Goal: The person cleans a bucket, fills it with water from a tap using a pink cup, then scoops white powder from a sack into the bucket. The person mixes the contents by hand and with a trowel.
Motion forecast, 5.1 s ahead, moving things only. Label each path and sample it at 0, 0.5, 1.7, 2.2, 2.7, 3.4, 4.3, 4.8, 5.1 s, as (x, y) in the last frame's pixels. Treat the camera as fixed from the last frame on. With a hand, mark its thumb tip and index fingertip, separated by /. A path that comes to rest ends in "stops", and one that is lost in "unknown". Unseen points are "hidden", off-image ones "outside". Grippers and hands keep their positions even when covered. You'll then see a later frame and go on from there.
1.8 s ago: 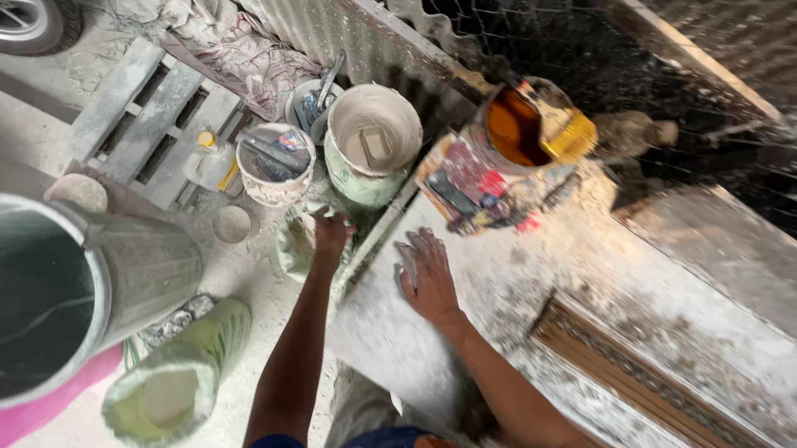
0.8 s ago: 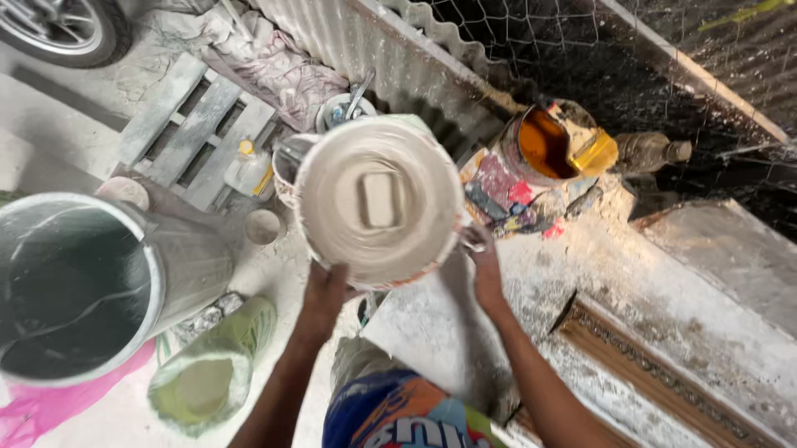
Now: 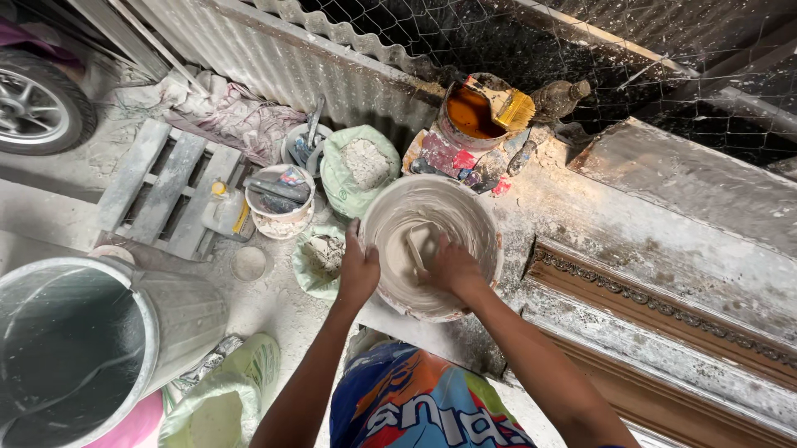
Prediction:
orange plaster-coated bucket: (430, 246) (424, 252) (420, 250) (420, 250) (420, 250) (421, 251) (510, 302) (467, 290) (419, 258)
small black rectangular container: (421, 249) (408, 249) (420, 247) (418, 226) (432, 235) (332, 247) (459, 176) (463, 158) (463, 158)
left hand: (372, 247)/(354, 220) (370, 262)/(334, 241) (412, 229)/(391, 224) (432, 241)/(395, 213) (430, 243)/(416, 207) (326, 236)/(315, 229) (432, 150)/(447, 162) (423, 173)/(419, 173) (366, 249)/(387, 249)
right hand: (415, 274)/(443, 235) (431, 275)/(423, 215) (431, 228)/(419, 228) (430, 240)/(425, 241) (445, 226)/(438, 216) (481, 247)/(484, 227) (561, 349)/(563, 331) (535, 316)/(531, 301) (517, 259)/(493, 254)

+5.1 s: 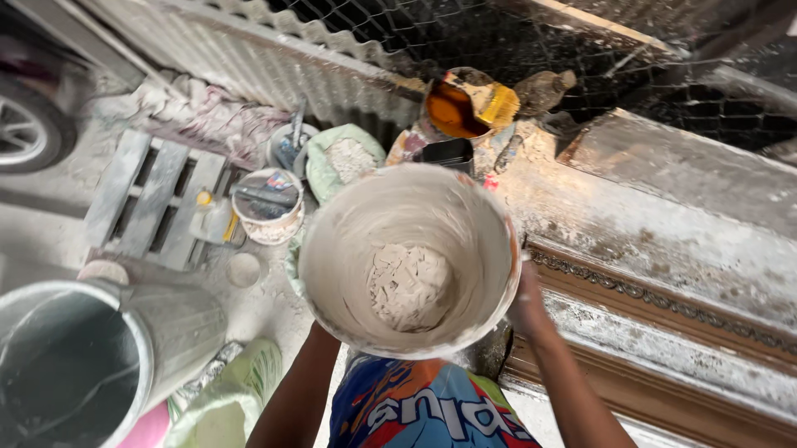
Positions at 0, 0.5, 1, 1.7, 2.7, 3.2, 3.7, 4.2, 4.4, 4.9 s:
orange plaster-coated bucket: (410, 261) (420, 293) (398, 260) (394, 267) (397, 263) (403, 249) (435, 252) (353, 246) (299, 290) (282, 301)
left hand: (355, 255)/(377, 254) (363, 283)/(391, 277) (299, 251)/(326, 232) (345, 307)/(333, 279) (348, 254)/(325, 231) (329, 242)/(340, 230) (368, 241)/(391, 234) (309, 252)/(328, 242) (247, 298)/(268, 283) (209, 331)/(228, 312)
right hand: (508, 259)/(485, 253) (470, 265)/(440, 268) (477, 212)/(452, 212) (436, 214)/(425, 188) (452, 232)/(446, 203) (427, 285)/(442, 244) (465, 269)/(470, 237) (397, 242)/(430, 191) (347, 265)/(362, 221) (335, 274)/(320, 285)

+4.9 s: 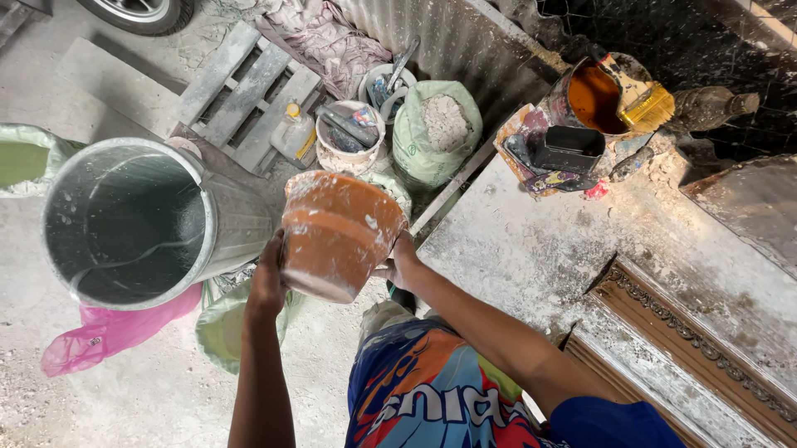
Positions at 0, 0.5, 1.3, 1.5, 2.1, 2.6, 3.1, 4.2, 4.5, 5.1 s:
orange plaster-coated bucket: (340, 234) (347, 207) (395, 186) (388, 167) (422, 208) (468, 228) (495, 274) (454, 292) (459, 283) (457, 225)
yellow-bristled paintbrush: (640, 100) (640, 100) (640, 100) (640, 100) (640, 100) (640, 100) (640, 100) (621, 76) (605, 63) (463, 249)
left hand: (273, 237)/(290, 226) (281, 202)/(294, 195) (436, 200)/(411, 139) (445, 199)/(420, 137) (332, 185)/(365, 172) (419, 186)/(425, 165) (464, 121)/(464, 109) (576, 103)/(583, 88) (575, 77)/(581, 62) (452, 255)/(441, 246)
right hand: (396, 227)/(377, 232) (400, 208)/(391, 213) (468, 170)/(442, 166) (475, 165)/(449, 161) (501, 214)/(516, 169) (535, 258)/(549, 229) (561, 304)/(574, 274) (527, 310)/(536, 296) (525, 302)/(532, 297) (507, 271)/(530, 221)

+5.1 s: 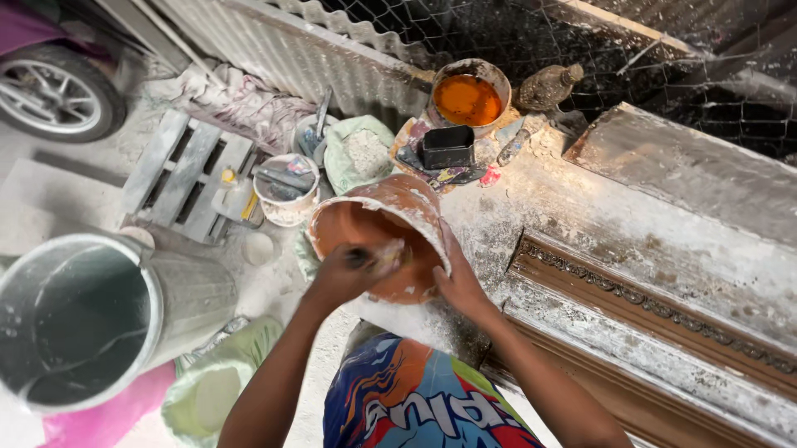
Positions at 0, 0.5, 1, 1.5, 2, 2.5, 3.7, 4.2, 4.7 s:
orange plaster-coated bucket: (380, 239) (378, 242) (373, 241) (387, 243) (383, 241) (383, 236) (395, 272) (395, 274) (386, 268)
yellow-bristled paintbrush: (377, 258) (363, 260) (392, 287) (367, 257) (360, 281) (383, 244) (396, 244) (429, 286) (418, 284)
left hand: (385, 269)/(376, 263) (374, 252)/(365, 246) (403, 276)/(396, 271) (400, 244)/(396, 240) (371, 276)/(371, 279) (401, 234)/(394, 222) (431, 266)/(427, 262) (419, 269)/(419, 260) (402, 268)/(404, 266)
right hand: (437, 270)/(444, 219) (428, 288)/(432, 236) (422, 292)/(433, 239) (431, 288)/(448, 243) (431, 291)/(448, 247) (431, 277)/(438, 219) (423, 239)/(415, 209) (407, 240)/(394, 217) (391, 227)/(379, 203)

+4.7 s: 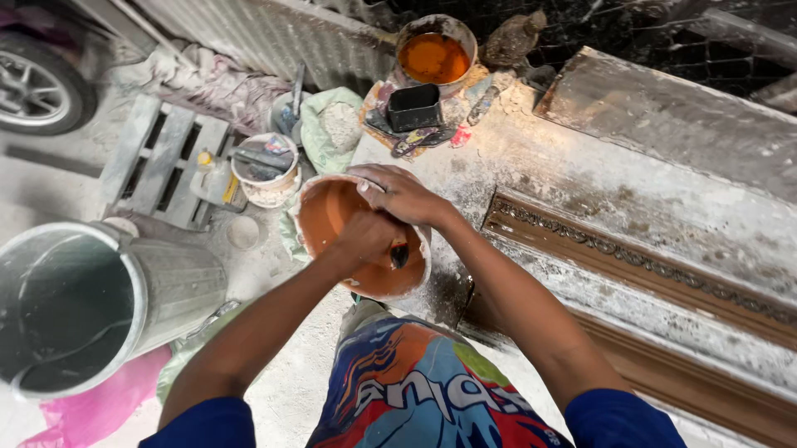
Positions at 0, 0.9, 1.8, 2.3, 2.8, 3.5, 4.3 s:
orange plaster-coated bucket: (362, 236) (362, 211) (498, 351) outside outside outside outside
yellow-bristled paintbrush: (398, 253) (323, 211) (447, 65) hidden hidden hidden hidden
left hand: (383, 239)/(385, 237) (329, 217)/(331, 203) (439, 93)/(433, 71) (645, 415)/(625, 408) outside outside outside
right hand: (364, 194)/(352, 171) (391, 174)/(382, 152) (486, 439)/(488, 425) outside outside outside outside

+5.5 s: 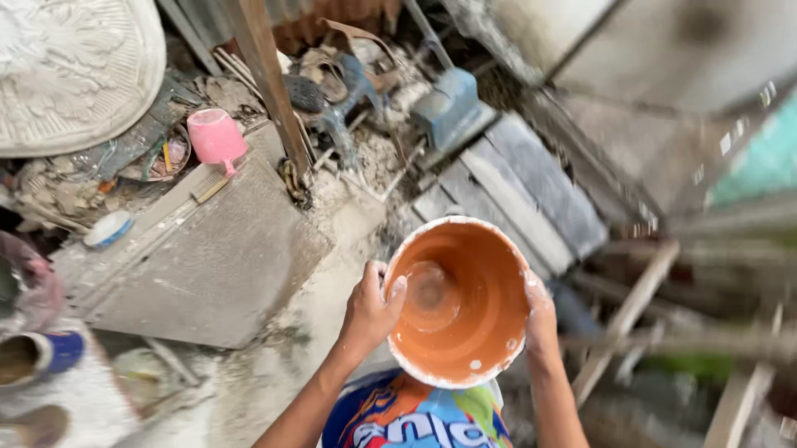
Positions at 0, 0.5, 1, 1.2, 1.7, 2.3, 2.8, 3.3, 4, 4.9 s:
orange plaster-coated bucket: (456, 302) (498, 131) (385, 251) (346, 280) (340, 283) stops
pink cup with handle: (217, 137) (217, 137) (217, 137) (217, 137) (217, 137) (207, 136) (301, 226) (327, 198) stops
small tap handle: hidden hidden hidden hidden hidden (341, 179) (341, 179) (324, 175) (320, 169) (324, 177)
left hand: (403, 281)/(388, 275) (472, 200)/(428, 190) (414, 282)/(405, 294) (372, 288)/(370, 305) (372, 292)/(379, 291) (213, 168)/(189, 146) (331, 245)/(323, 250) (348, 213)/(349, 219) (344, 219)/(350, 224) (349, 217)/(355, 220)
right hand: (527, 282)/(512, 268) (524, 80)/(499, 86) (383, 195)/(378, 197) (365, 213)/(355, 213) (359, 226)/(348, 229) (362, 182)/(349, 188) (344, 184)/(332, 183) (322, 178)/(318, 175) (314, 155)/(306, 154) (331, 168)/(320, 175)

